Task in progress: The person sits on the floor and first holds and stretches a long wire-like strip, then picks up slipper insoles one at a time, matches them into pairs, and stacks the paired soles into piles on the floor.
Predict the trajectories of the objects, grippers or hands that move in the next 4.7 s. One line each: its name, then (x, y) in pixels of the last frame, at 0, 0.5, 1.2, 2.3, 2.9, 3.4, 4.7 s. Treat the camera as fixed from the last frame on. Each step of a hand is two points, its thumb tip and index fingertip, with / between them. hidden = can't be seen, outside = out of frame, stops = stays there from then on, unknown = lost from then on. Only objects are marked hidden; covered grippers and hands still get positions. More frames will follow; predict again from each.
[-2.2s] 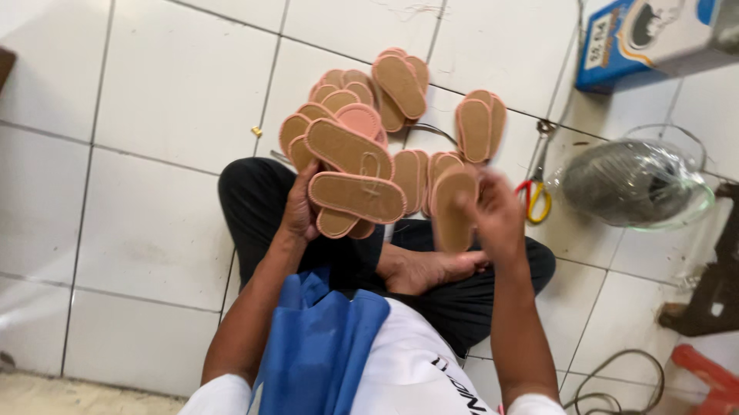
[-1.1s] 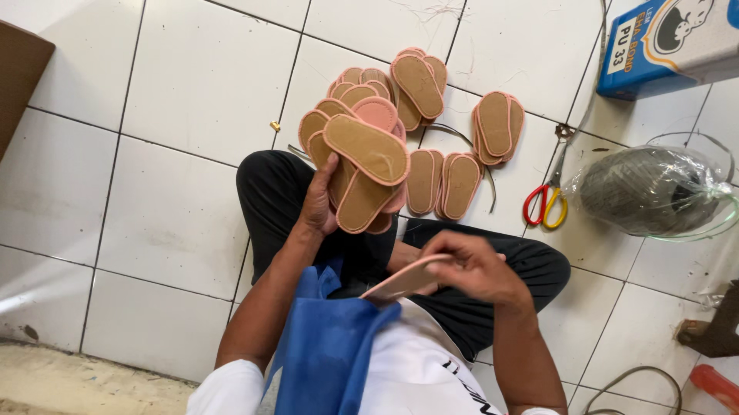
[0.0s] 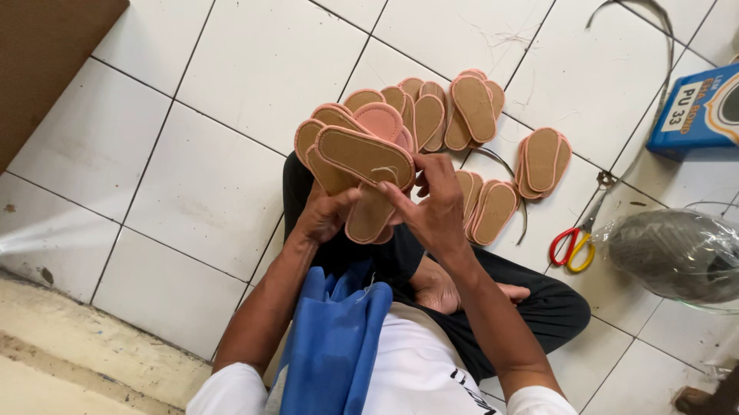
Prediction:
bunch of pink-edged insoles: (358, 167) (323, 172) (358, 189) (364, 179) (393, 182) (414, 170) (324, 161)
tan insole with loose thread: (365, 157) (440, 182) (420, 165) (420, 150) (457, 157) (552, 160) (544, 160)
tan insole with pink edge: (372, 211) (344, 208) (368, 225) (377, 211) (400, 214) (424, 200) (431, 127)
tan insole with pink edge: hidden (319, 143) (359, 158) (367, 147) (399, 151) (420, 139) (319, 138)
tan insole with pink edge: hidden (297, 183) (343, 192) (353, 180) (393, 180) (422, 174) (315, 183)
pink and tan insole: (378, 122) (337, 128) (382, 153) (383, 136) (414, 142) (435, 127) (329, 114)
left hand: (355, 192)/(357, 158) (323, 200)/(324, 159) (354, 214)/(363, 183) (362, 199)/(371, 176) (390, 203)/(394, 177) (415, 191)/(414, 164) (314, 168)/(322, 151)
right hand: (386, 187)/(406, 159) (468, 171)/(470, 147) (503, 105)/(475, 102) (465, 133)/(462, 135) (464, 179)/(465, 170) (523, 187)/(524, 179) (445, 125)/(451, 103)

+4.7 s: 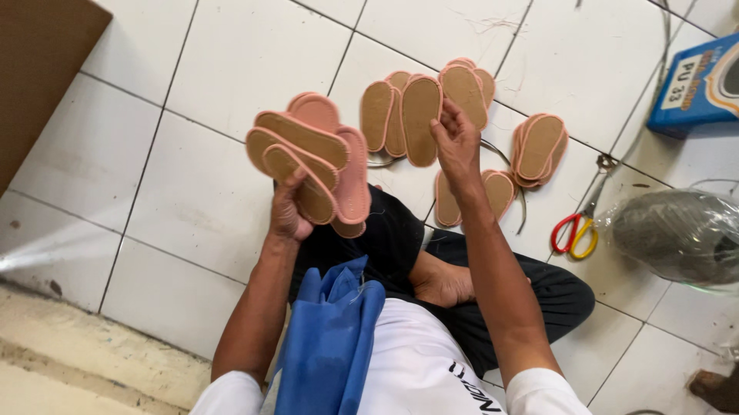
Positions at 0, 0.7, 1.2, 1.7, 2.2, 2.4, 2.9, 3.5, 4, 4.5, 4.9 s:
bunch of pink-edged insoles: (312, 161) (348, 181) (363, 174) (391, 172) (372, 165) (385, 180) (422, 228) (393, 199) (386, 177) (369, 175) (352, 175)
tan insole with pink edge: (303, 138) (392, 130) (485, 191) (485, 191) (485, 191) (485, 191) (485, 191) (485, 191) (485, 191) hidden hidden
tan insole with pink edge: (298, 184) (339, 191) (362, 195) (401, 200) (529, 193) (534, 198) (553, 199) (553, 199) (553, 199) hidden hidden
tan insole with pink edge: hidden hidden hidden hidden hidden hidden (469, 201) (522, 150) (545, 136) stops
pink and tan insole: (352, 175) (384, 203) (405, 199) (445, 183) (412, 191) (423, 218) (425, 282) (424, 243) (490, 228) (522, 182) (516, 180)
tan insole with pink edge: (271, 150) (318, 148) (338, 155) (370, 153) (355, 158) (371, 170) (401, 216) (379, 189) (378, 173) (356, 171) (337, 170)
pink and tan insole: (313, 114) (349, 129) (373, 138) (411, 138) (377, 123) (402, 143) (444, 220) (410, 167) (404, 139) (379, 135) (358, 133)
left hand: (301, 169)/(309, 151) (346, 178)/(351, 159) (353, 183)/(365, 168) (391, 176)/(406, 168) (352, 155)/(375, 152) (368, 169)/(388, 163) (405, 217)/(420, 211) (378, 186)/(395, 184) (379, 175)/(392, 166) (355, 170)/(371, 164) (334, 168)/(352, 158)
right hand: (432, 117)/(438, 94) (427, 164)/(429, 149) (484, 226)/(499, 213) (411, 219)/(426, 198) (530, 210)/(542, 197) (545, 200)/(569, 175) (460, 202)/(463, 187) (516, 183)/(517, 176) (470, 222)/(460, 207) (519, 196)/(522, 179) (518, 186)/(535, 177)

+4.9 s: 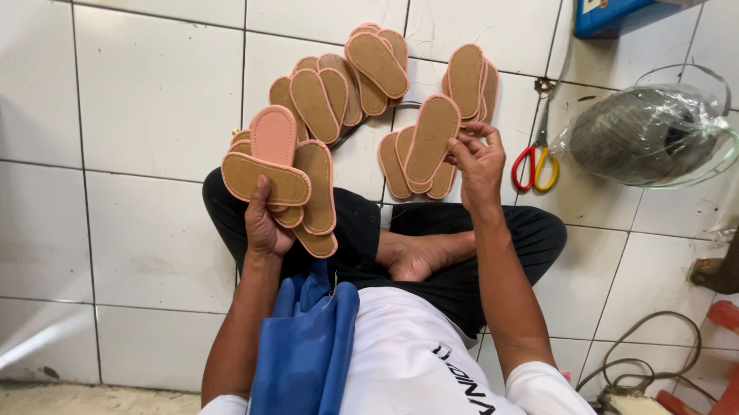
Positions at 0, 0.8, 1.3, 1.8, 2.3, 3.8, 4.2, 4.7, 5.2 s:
bunch of pink-edged insoles: (283, 181) (306, 177) (317, 179) (341, 187) (335, 186) (307, 185) (314, 186) (347, 182) (332, 187)
pink and tan insole: (431, 139) (412, 153) (412, 153) (412, 153) (412, 153) (412, 153) (437, 130) (453, 92) (453, 92)
tan insole with pink edge: (266, 180) (291, 174) (304, 175) (336, 177) (336, 175) (384, 184) (403, 163) stops
pink and tan insole: (274, 136) (303, 132) (321, 137) (352, 145) (344, 142) (313, 162) (320, 166) (368, 157) (363, 183)
tan insole with pink edge: hidden hidden hidden hidden hidden (274, 172) (284, 174) (332, 179) (322, 183)
tan insole with pink edge: hidden hidden hidden hidden hidden (330, 233) (332, 236) (355, 233) (349, 237)
left hand: (260, 179)/(278, 163) (287, 175)/(305, 163) (305, 176)/(320, 167) (337, 189)/(340, 168) (330, 184)/(334, 165) (302, 181)/(324, 160) (299, 179)/(333, 162) (350, 178)/(360, 168) (321, 174)/(336, 161)
right hand: (453, 139)/(468, 125) (444, 146)/(447, 135) (390, 188)/(394, 171) (368, 191)/(365, 174) (417, 167)/(419, 176) (402, 182)/(395, 179) (454, 126)/(449, 122) (373, 188)/(381, 186) (387, 199)/(384, 187)

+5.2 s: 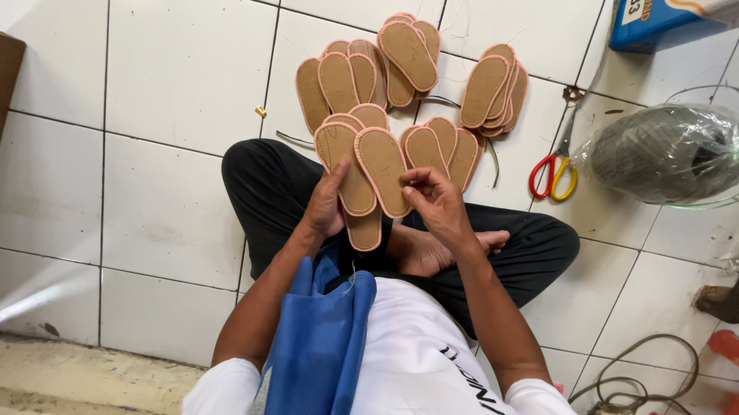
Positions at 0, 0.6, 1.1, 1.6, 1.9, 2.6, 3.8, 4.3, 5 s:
bunch of pink-edged insoles: (351, 173) (347, 171) (321, 170) (302, 157) (295, 156) (300, 167) (342, 158) hidden hidden
pink and tan insole: (383, 172) (411, 145) (335, 92) (335, 92) (335, 92) hidden hidden hidden hidden
tan insole with pink edge: (344, 167) (340, 167) (324, 173) (324, 166) (318, 164) (338, 84) stops
tan insole with pink edge: hidden hidden (294, 137) (276, 140) (268, 138) (307, 157) (411, 50) stops
tan insole with pink edge: (371, 118) (363, 127) (324, 116) (289, 106) (280, 104) (292, 108) (351, 129) (338, 135) (397, 65)
tan insole with pink edge: (363, 225) (358, 222) (340, 226) (336, 216) (331, 215) (315, 214) (343, 196) (359, 186) (481, 188)
left hand: (343, 159)/(357, 148) (306, 147)/(364, 140) (292, 153)/(335, 142) (295, 153)/(298, 137) (287, 153)/(289, 134) (267, 153)/(305, 138) (324, 142)/(334, 121) (310, 133)/(343, 120) (377, 58)/(378, 46)
right hand: (405, 190)/(404, 178) (429, 166)/(435, 155) (357, 172)/(366, 172) (373, 159)/(367, 169) (356, 193)/(363, 176) (354, 137)/(354, 130) (372, 136)/(369, 129) (372, 184)/(369, 162) (482, 190)/(492, 178)

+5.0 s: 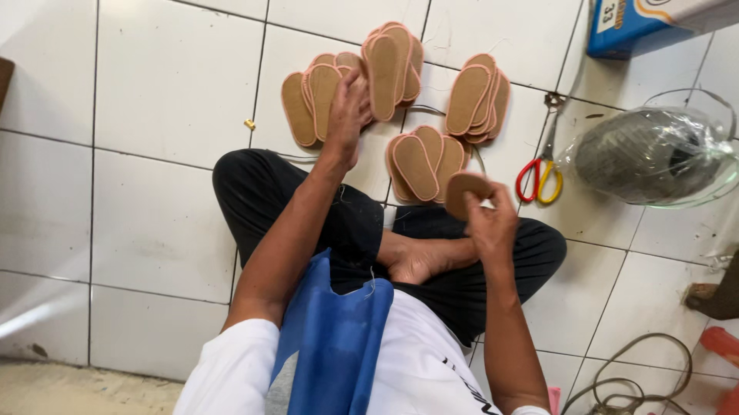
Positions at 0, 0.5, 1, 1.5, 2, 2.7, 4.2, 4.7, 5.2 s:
pink and tan insole: (466, 99) (466, 99) (466, 99) (466, 99) (468, 87) (500, 70) stops
tan insole with pink edge: (324, 98) (324, 98) (324, 98) (325, 78) (326, 31) stops
tan insole with pink edge: (382, 76) (375, 78) (375, 78) (375, 78) (375, 78) (401, 33) stops
tan insole with pink edge: (468, 194) (421, 168) (431, 174) (415, 181) (417, 180) (417, 180) (411, 178) (417, 175) (388, 168)
pile of tan insoles: (425, 164) (429, 165) (432, 168) (410, 174) (412, 173) (412, 173) (408, 170) (418, 167) (421, 164)
fanned pile of tan insoles: (320, 99) (320, 99) (320, 99) (320, 73) (323, 25) (321, 32) stops
pile of tan insoles: (393, 69) (393, 69) (393, 69) (393, 69) (393, 69) (407, 41) (407, 48) stops
pile of tan insoles: (478, 99) (478, 99) (478, 99) (478, 99) (481, 90) (512, 72) stops
thin dark wire-like strip: (424, 110) (424, 110) (424, 110) (424, 110) (424, 110) (434, 110) (410, 85) stops
left hand: (361, 70)/(362, 59) (404, 150)/(401, 144) (418, 165)/(404, 123) (350, 108)/(298, 55) (351, 72)/(299, 7) (411, 80)/(408, 11) (395, 154)/(386, 154) (379, 149)/(382, 134) (394, 159)/(394, 134)
right hand: (469, 195)/(479, 183) (434, 157)/(489, 146) (423, 174)/(431, 163) (409, 182)/(440, 162) (441, 115)/(453, 73) (452, 133)/(470, 118) (399, 169)/(431, 158) (414, 166)/(441, 154) (410, 171)/(434, 157)

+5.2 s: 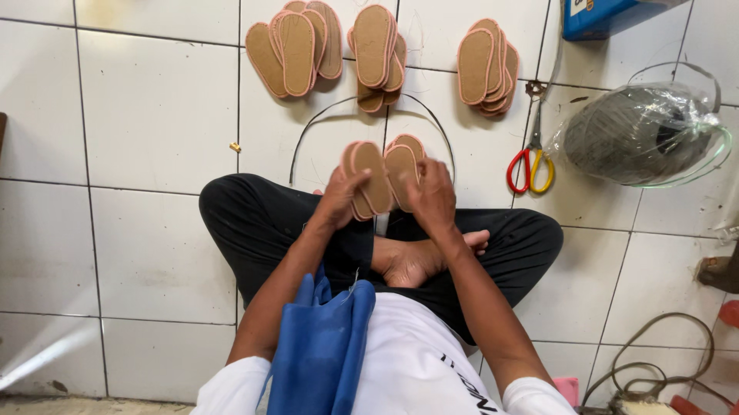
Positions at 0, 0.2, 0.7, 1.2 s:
tan insole with pink edge: (372, 176) (354, 178) hidden hidden
pile of tan insoles: (405, 168) (405, 162) (403, 154) (407, 171)
small stack of tan insoles: (363, 181) (350, 177) (353, 179) (347, 176)
tan insole with pink edge: (401, 175) (402, 166) (356, 179) (348, 174)
tan insole with pink edge: hidden hidden (403, 152) (431, 144)
left hand: (376, 167)/(374, 142) (362, 161)/(368, 144) (365, 157)/(371, 145) (349, 143)/(362, 139)
right hand: (395, 177)/(418, 160) (389, 191)/(416, 158) (384, 169)/(409, 148) (434, 146)/(440, 145)

